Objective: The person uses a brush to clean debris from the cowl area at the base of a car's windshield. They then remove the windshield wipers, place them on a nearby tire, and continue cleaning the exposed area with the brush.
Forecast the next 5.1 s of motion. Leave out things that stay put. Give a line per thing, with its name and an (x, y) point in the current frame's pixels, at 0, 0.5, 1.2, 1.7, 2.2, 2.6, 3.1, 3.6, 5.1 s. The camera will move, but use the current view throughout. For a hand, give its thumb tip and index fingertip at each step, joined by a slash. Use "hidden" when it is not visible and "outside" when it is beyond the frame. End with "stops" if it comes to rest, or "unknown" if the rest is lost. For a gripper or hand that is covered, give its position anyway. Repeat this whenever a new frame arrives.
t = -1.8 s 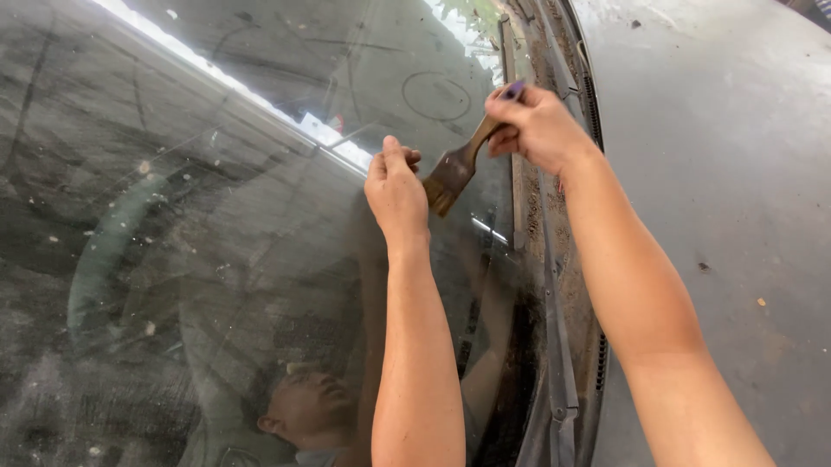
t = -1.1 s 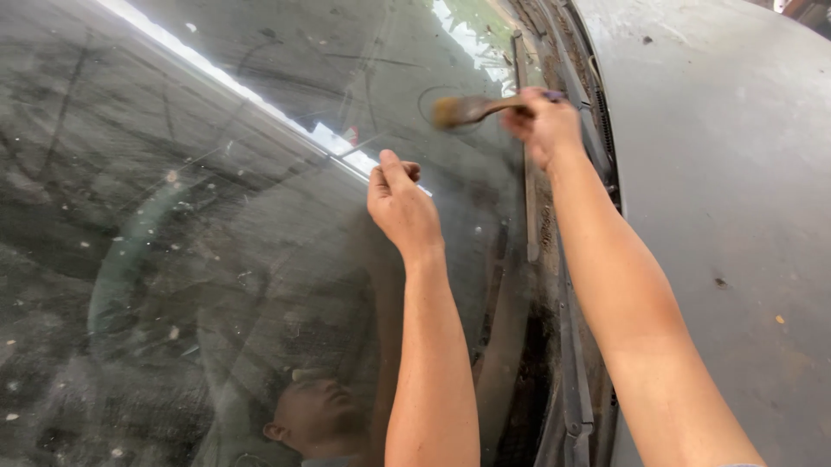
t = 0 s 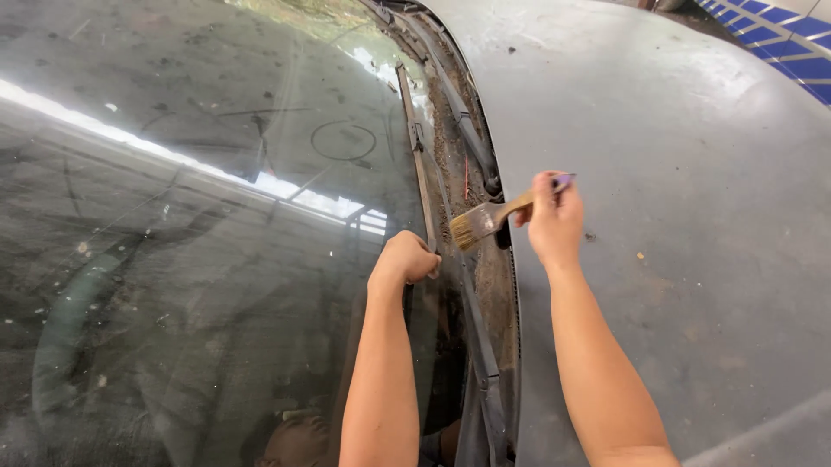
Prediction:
wooden paintbrush with purple handle tip: (506, 210) (417, 139) (394, 167) (414, 213) (464, 211) (532, 228) (501, 249) (483, 231) (461, 161)
long windshield wiper arm with blade: (458, 253) (458, 253) (458, 253) (458, 253) (458, 253) (453, 253) (448, 251) (447, 249) (442, 246)
left hand: (435, 261)/(435, 268) (410, 233)/(409, 238) (392, 205)/(403, 202) (399, 205)/(412, 204) (432, 239)/(438, 263) (470, 270)/(458, 267) (471, 269)/(452, 254) (464, 266)/(445, 255) (467, 270)/(444, 257)
right hand: (542, 176)/(537, 186) (406, 132)/(411, 126) (392, 171)/(408, 179) (397, 193)/(417, 209) (472, 176)/(472, 187) (561, 217)/(558, 216) (520, 235)/(528, 233) (486, 219)/(493, 215) (486, 149)/(495, 151)

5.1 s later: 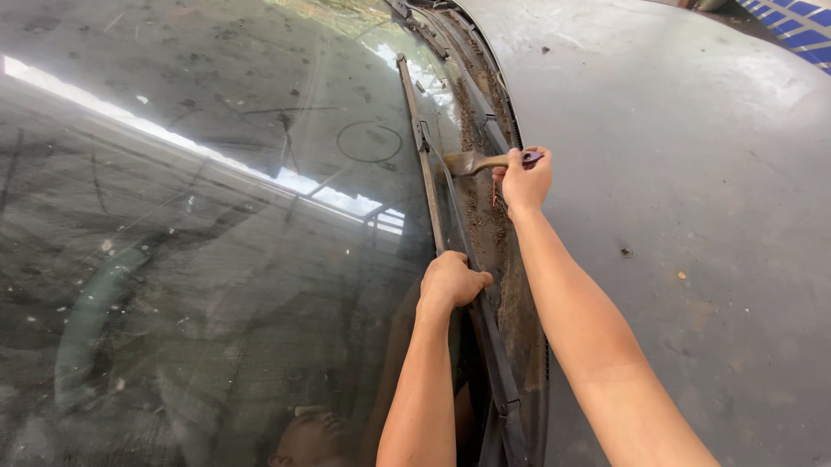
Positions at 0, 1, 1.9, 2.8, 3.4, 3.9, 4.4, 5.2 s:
wooden paintbrush with purple handle tip: (488, 162) (523, 233) (505, 195) (520, 162) (545, 211) outside outside outside
long windshield wiper arm with blade: (466, 253) (471, 262) (469, 259) (468, 260) (471, 270) stops
left hand: (493, 279)/(467, 263) (486, 281)/(466, 287) (491, 281)/(473, 281) (487, 286)/(470, 270) (477, 283)/(473, 285) (427, 420)/(431, 413) outside outside/(437, 454)
right hand: (516, 151)/(526, 153) (549, 210)/(557, 205) (530, 176)/(541, 172) (544, 137)/(556, 133) (571, 190)/(584, 182) (574, 453)/(568, 441) outside outside

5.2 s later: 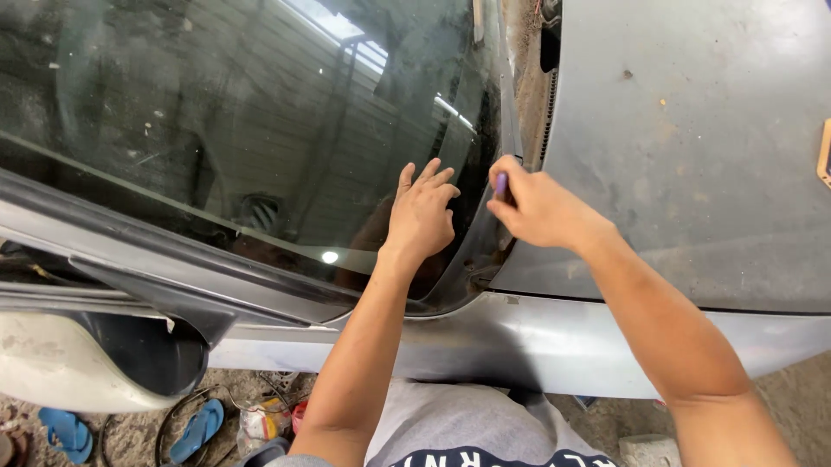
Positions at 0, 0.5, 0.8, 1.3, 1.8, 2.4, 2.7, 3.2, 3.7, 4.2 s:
wooden paintbrush with purple handle tip: (501, 197) (502, 197) (483, 211) (479, 255) (481, 215) (514, 186) (564, 167) (535, 178) (556, 169) (572, 126)
left hand: (447, 214)/(454, 195) (448, 206)/(459, 193) (441, 206)/(458, 192) (434, 204)/(456, 192) (436, 202)/(456, 194) (441, 204)/(453, 198) (448, 209)/(454, 198) (456, 195)/(462, 190) (465, 177)/(469, 172) (463, 180)/(468, 172)
right hand: (495, 206)/(502, 187) (492, 203)/(490, 198) (485, 220)/(477, 218) (480, 262)/(475, 258) (474, 227)/(479, 223) (508, 185)/(519, 168) (568, 154)/(579, 130) (530, 167)/(535, 145) (554, 158)/(561, 137) (577, 109)/(589, 100)

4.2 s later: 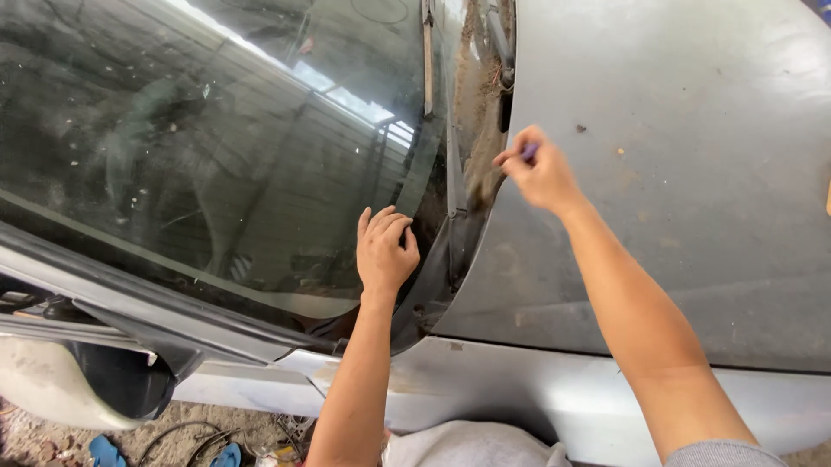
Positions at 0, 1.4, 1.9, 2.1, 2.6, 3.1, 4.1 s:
wooden paintbrush with purple handle tip: (504, 175) (419, 228) (406, 185) (444, 122) (426, 147) (384, 126) (413, 218)
left hand: (407, 227)/(411, 220) (369, 220)/(376, 201) (368, 219)/(373, 200) (369, 223)/(376, 205) (366, 220)/(375, 202) (354, 215)/(369, 200) (358, 215)/(368, 196)
right hand: (506, 161)/(515, 152) (425, 227)/(418, 208) (410, 180)/(403, 162) (459, 108)/(459, 92) (416, 138)/(421, 122) (367, 144)/(382, 121) (393, 216)/(406, 203)

